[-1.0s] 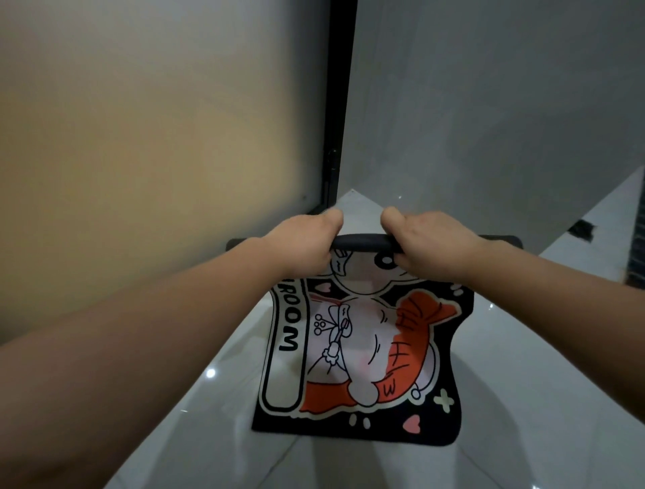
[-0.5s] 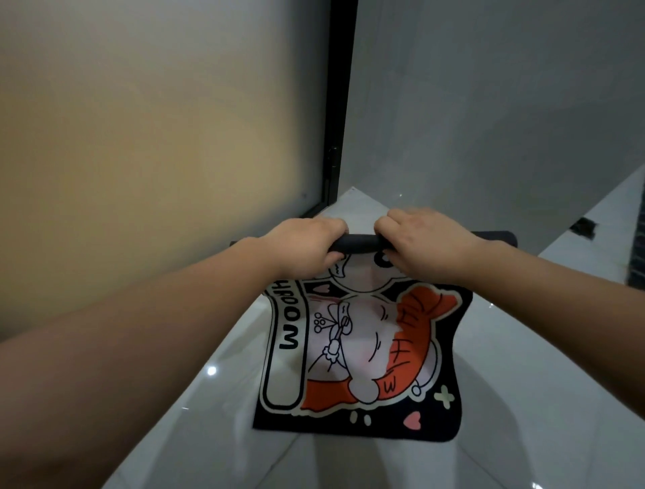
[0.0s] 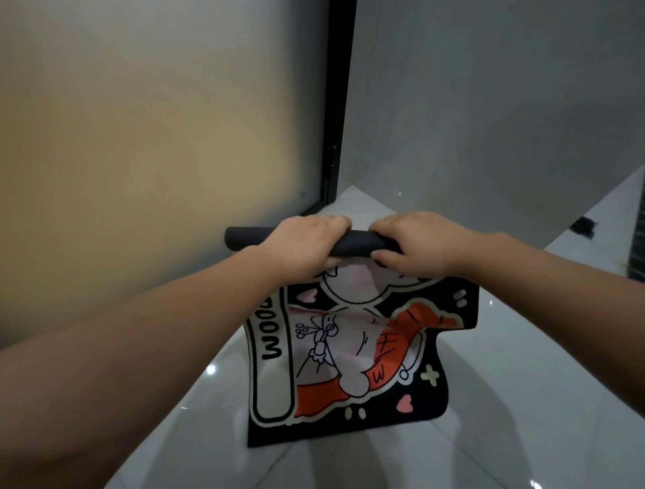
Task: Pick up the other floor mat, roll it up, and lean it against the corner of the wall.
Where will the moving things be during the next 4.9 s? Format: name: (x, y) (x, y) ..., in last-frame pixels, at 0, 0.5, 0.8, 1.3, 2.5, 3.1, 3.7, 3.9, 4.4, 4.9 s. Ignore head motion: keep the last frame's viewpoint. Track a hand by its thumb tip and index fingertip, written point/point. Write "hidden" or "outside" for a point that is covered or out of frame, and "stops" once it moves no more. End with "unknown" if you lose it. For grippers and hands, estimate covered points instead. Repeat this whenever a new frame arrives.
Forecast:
black cartoon-print floor mat: (355, 321) (351, 317) (362, 307) (358, 294) (354, 275) (353, 271) (350, 262) (343, 271) (350, 267) (348, 262)
left hand: (345, 256)/(344, 233) (331, 243)/(338, 237) (342, 278)/(346, 251) (347, 267)/(349, 240) (342, 268)/(340, 236) (344, 274)/(342, 244) (336, 277)/(334, 238) (328, 285)/(327, 266) (344, 291)/(342, 263) (334, 277)/(333, 253)
right hand: (370, 252)/(377, 244) (372, 271)/(370, 249) (375, 253)/(373, 243) (378, 260)/(378, 250) (376, 265)/(377, 254) (369, 262)/(368, 246) (367, 266)/(371, 250) (363, 275)/(360, 251) (379, 261)/(372, 249) (377, 267)/(379, 254)

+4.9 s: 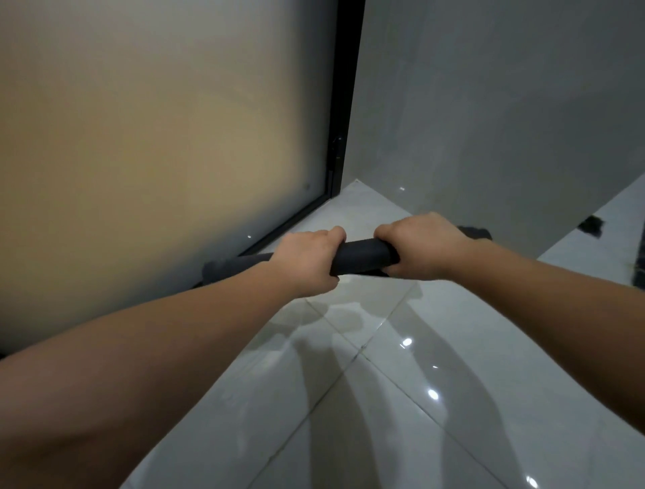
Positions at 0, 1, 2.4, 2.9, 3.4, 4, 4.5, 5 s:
black cartoon-print floor mat: (353, 257) (355, 246) (237, 306) (35, 455) outside hidden outside outside
left hand: (338, 272)/(338, 247) (364, 268)/(354, 243) (270, 306)/(272, 277) (82, 442)/(83, 414) outside outside outside outside
right hand: (383, 263)/(385, 249) (387, 162)/(400, 145) (304, 253)/(283, 226) (142, 361)/(117, 361) outside outside outside outside

